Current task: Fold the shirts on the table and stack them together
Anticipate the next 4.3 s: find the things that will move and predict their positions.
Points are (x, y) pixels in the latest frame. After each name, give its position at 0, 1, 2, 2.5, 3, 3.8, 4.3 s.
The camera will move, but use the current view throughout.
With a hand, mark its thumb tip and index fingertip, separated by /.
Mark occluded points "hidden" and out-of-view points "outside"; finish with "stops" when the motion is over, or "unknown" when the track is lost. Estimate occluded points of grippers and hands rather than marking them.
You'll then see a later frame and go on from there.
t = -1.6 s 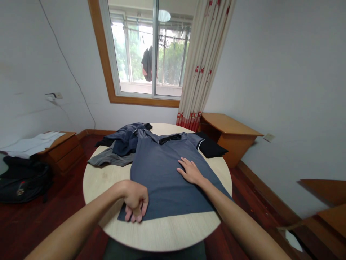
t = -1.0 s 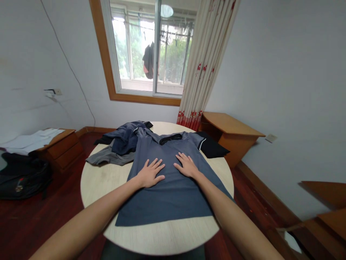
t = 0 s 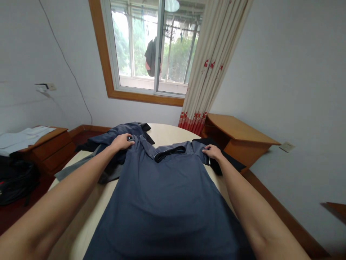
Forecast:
blue-gray polo shirt with white trim: (169, 194) (165, 198) (165, 197) (165, 204) (161, 209) (163, 210) (165, 201)
left hand: (134, 142)/(132, 137) (151, 153)/(151, 151) (157, 149)/(156, 142) (137, 144)/(134, 140) (158, 184)/(158, 171) (163, 171)/(161, 162) (160, 152)/(156, 146)
right hand: (203, 150)/(204, 149) (186, 153)/(182, 149) (179, 144)/(182, 141) (206, 150)/(209, 151) (173, 165)/(174, 158) (165, 165)/(168, 157) (171, 152)/(174, 147)

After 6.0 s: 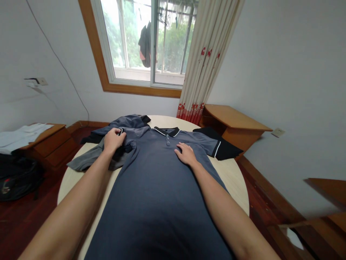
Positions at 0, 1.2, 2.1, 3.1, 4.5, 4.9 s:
blue-gray polo shirt with white trim: (161, 186) (161, 185) (161, 184) (161, 186) (170, 186) (172, 185)
left hand: (124, 133)/(122, 132) (140, 125)/(137, 124) (139, 124)/(137, 125) (150, 136)/(145, 129) (162, 149)/(162, 151) (166, 158)/(167, 151)

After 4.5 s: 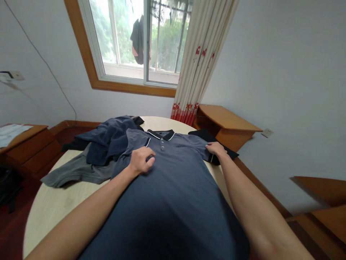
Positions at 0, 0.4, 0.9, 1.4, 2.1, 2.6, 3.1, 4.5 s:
blue-gray polo shirt with white trim: (165, 194) (167, 192) (168, 192) (165, 192) (162, 190) (163, 188) (158, 185) (164, 198)
left hand: (156, 158)/(157, 159) (161, 166)/(162, 157) (159, 160)/(162, 159) (156, 161)/(160, 165) (159, 162)/(160, 155) (156, 154)/(155, 148) (143, 140)/(138, 133) (136, 202)/(135, 183)
right hand: (206, 146)/(208, 144) (207, 147)/(210, 141) (205, 139)/(208, 134) (179, 144)/(181, 137) (175, 142)/(179, 139) (174, 141)/(179, 137) (175, 140)/(181, 136) (187, 179)/(188, 169)

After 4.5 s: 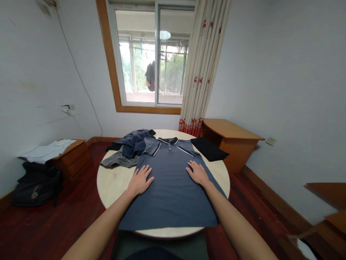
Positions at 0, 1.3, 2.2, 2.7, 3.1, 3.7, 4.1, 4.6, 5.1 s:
blue-gray polo shirt with white trim: (171, 179) (174, 179) (169, 178) (177, 175) (178, 174) (177, 172) (176, 170) stops
left hand: (153, 177)/(152, 169) (170, 186)/(169, 175) (140, 176)/(139, 167) (159, 181)/(162, 170) (171, 190)/(172, 181) (164, 172)/(161, 164) (150, 154)/(152, 155) (149, 149)/(151, 143) (149, 142)/(146, 136)
right hand: (187, 168)/(188, 163) (171, 165)/(172, 160) (182, 163)/(183, 159) (182, 163)/(182, 159) (182, 163)/(182, 159) (172, 162)/(174, 157) (171, 159)/(174, 155) (163, 153)/(164, 148) (163, 152)/(164, 148)

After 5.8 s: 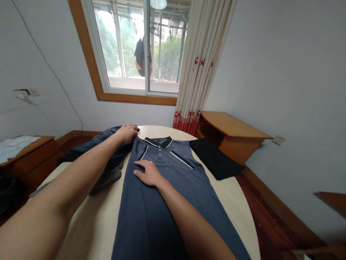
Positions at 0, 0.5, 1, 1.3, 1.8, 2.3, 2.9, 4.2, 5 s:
blue-gray polo shirt with white trim: (165, 195) (168, 196) (167, 198) (167, 198) (167, 197) (167, 198) (164, 191) (165, 195) (162, 214)
left hand: (133, 137)/(136, 138) (140, 137)/(141, 138) (140, 139)/(138, 134) (140, 139)/(139, 139) (146, 138)/(145, 136) (152, 151)/(150, 144) unknown
right hand: (134, 172)/(134, 162) (144, 165)/(140, 161) (150, 170)/(144, 164) (150, 170)/(144, 164) (149, 169)/(145, 164) (152, 161)/(149, 158) (150, 157)/(153, 151) (139, 192)/(139, 184) (135, 256)/(129, 249)

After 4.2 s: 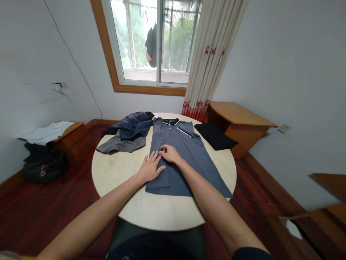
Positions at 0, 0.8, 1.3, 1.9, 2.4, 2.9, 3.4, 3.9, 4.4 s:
left hand: (165, 166)/(162, 155) (156, 194)/(158, 190) (153, 189)/(156, 190) (158, 164)/(158, 161) (158, 169)/(158, 159) (159, 170)/(158, 159) (181, 178)/(186, 165) (188, 181)/(189, 180) (192, 181)/(192, 179)
right hand: (160, 151)/(160, 148) (162, 176)/(158, 174) (163, 178)/(160, 176) (161, 160)/(161, 155) (164, 162)/(163, 155) (211, 166)/(214, 160) (189, 168)/(187, 163) unknown

